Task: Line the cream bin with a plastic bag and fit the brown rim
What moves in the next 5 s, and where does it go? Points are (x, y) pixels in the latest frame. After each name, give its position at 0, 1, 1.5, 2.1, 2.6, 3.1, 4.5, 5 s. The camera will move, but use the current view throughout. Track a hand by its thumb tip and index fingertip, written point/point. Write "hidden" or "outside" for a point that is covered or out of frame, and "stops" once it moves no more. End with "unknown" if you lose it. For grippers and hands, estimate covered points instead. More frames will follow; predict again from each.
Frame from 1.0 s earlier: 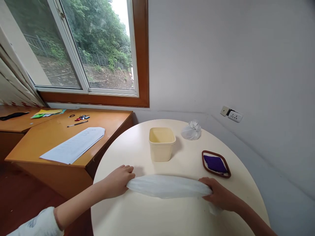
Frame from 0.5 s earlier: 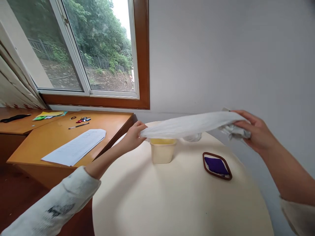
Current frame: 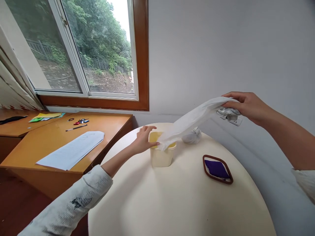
translucent white plastic bag: (193, 120) (168, 129) (168, 126) (165, 125) (166, 130) (165, 138) (160, 144) (160, 152)
left hand: (159, 143)/(157, 129) (172, 138)/(166, 130) (159, 122)/(156, 127) (144, 120)/(142, 125) (133, 124)/(137, 122) (132, 129)/(134, 130) (139, 130)/(142, 135) (143, 155)/(139, 156)
right hand: (222, 105)/(218, 101) (163, 126)/(162, 120) (174, 126)/(172, 124) (191, 112)/(190, 112) (195, 117)/(193, 117) (204, 142)/(202, 139) (185, 132)/(184, 133) (179, 150)/(180, 152)

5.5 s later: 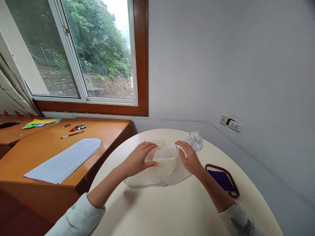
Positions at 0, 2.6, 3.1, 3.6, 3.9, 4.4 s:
translucent white plastic bag: (161, 169) (169, 187) (168, 187) (170, 190) (169, 189) (168, 186)
left hand: (157, 164)/(159, 147) (158, 199)/(157, 199) (155, 197)/(155, 199) (158, 198)/(160, 198) (158, 194)/(159, 196) (155, 193)/(156, 197)
right hand: (181, 150)/(175, 144) (172, 186)/(159, 171) unknown

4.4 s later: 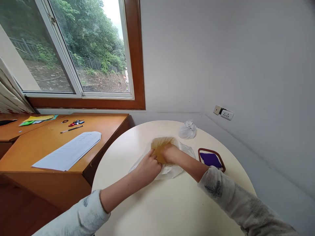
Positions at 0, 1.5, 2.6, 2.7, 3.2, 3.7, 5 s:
translucent white plastic bag: (164, 164) (160, 167) (163, 175) (163, 176) (158, 167) (160, 155) (160, 155)
brown bin rim: (212, 161) (212, 161) (212, 161) (212, 161) (212, 161) (211, 158) (195, 124)
left hand: (153, 169)/(154, 172) (157, 169)/(154, 162) (162, 177)/(158, 182) (161, 175)/(157, 180) (155, 158)/(154, 162) (155, 148)/(158, 141) (150, 135)/(151, 131)
right hand: (169, 162)/(165, 159) (177, 163)/(173, 155) (158, 169)/(157, 168) (159, 171)/(160, 169) (195, 139)/(189, 140) (211, 166)/(208, 165) (195, 139)/(192, 138)

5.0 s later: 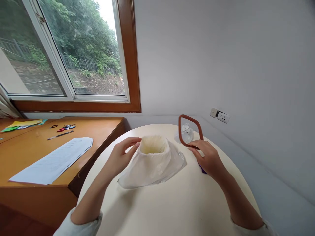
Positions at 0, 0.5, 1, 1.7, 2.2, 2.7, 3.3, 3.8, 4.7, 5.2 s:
brown bin rim: (191, 132) (167, 128) (162, 130) (156, 140) (155, 141) (155, 143) stops
left hand: (141, 145)/(143, 140) (157, 139)/(158, 144) (147, 136)/(149, 132) (144, 134)/(143, 132) (144, 137)/(145, 134) (144, 140)/(144, 137) (143, 141)/(145, 141) (142, 140)/(145, 139) (142, 141)/(144, 141) (141, 142)/(144, 142)
right hand: (191, 149)/(188, 147) (166, 146)/(163, 147) (182, 135)/(182, 124) (171, 140)/(175, 147) (170, 142)/(174, 149) (169, 143)/(174, 150) (167, 143)/(173, 150) (169, 142)/(164, 137) stops

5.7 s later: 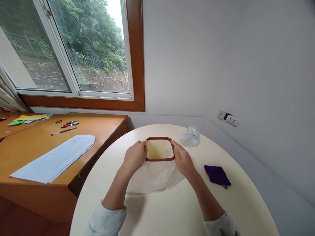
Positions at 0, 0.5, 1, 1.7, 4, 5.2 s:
translucent white plastic bag: (158, 173) (158, 173) (158, 173) (158, 173) (211, 167) (211, 170)
cream plastic bin: (160, 159) (160, 159) (160, 159) (159, 159) (215, 160) (217, 164)
brown bin rim: (160, 149) (160, 149) (160, 149) (159, 148) (217, 146) (218, 148)
purple cloth: (218, 175) (218, 175) (218, 175) (218, 175) (252, 213) (246, 212)
left hand: (146, 145)/(148, 143) (146, 145)/(148, 143) (146, 145)/(148, 144) (146, 145)/(148, 141) (204, 139)/(201, 136) (164, 165)/(164, 166)

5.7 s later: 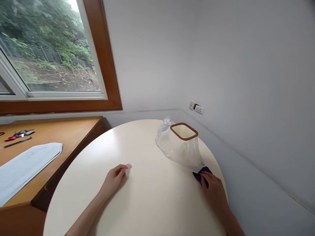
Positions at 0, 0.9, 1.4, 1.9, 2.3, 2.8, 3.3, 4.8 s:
left hand: (126, 168)/(128, 171) (124, 189)/(128, 179) (128, 195)/(129, 175) (128, 196)/(130, 176) unknown
right hand: (203, 178)/(200, 174) (171, 182)/(166, 176) (153, 187)/(150, 171) unknown

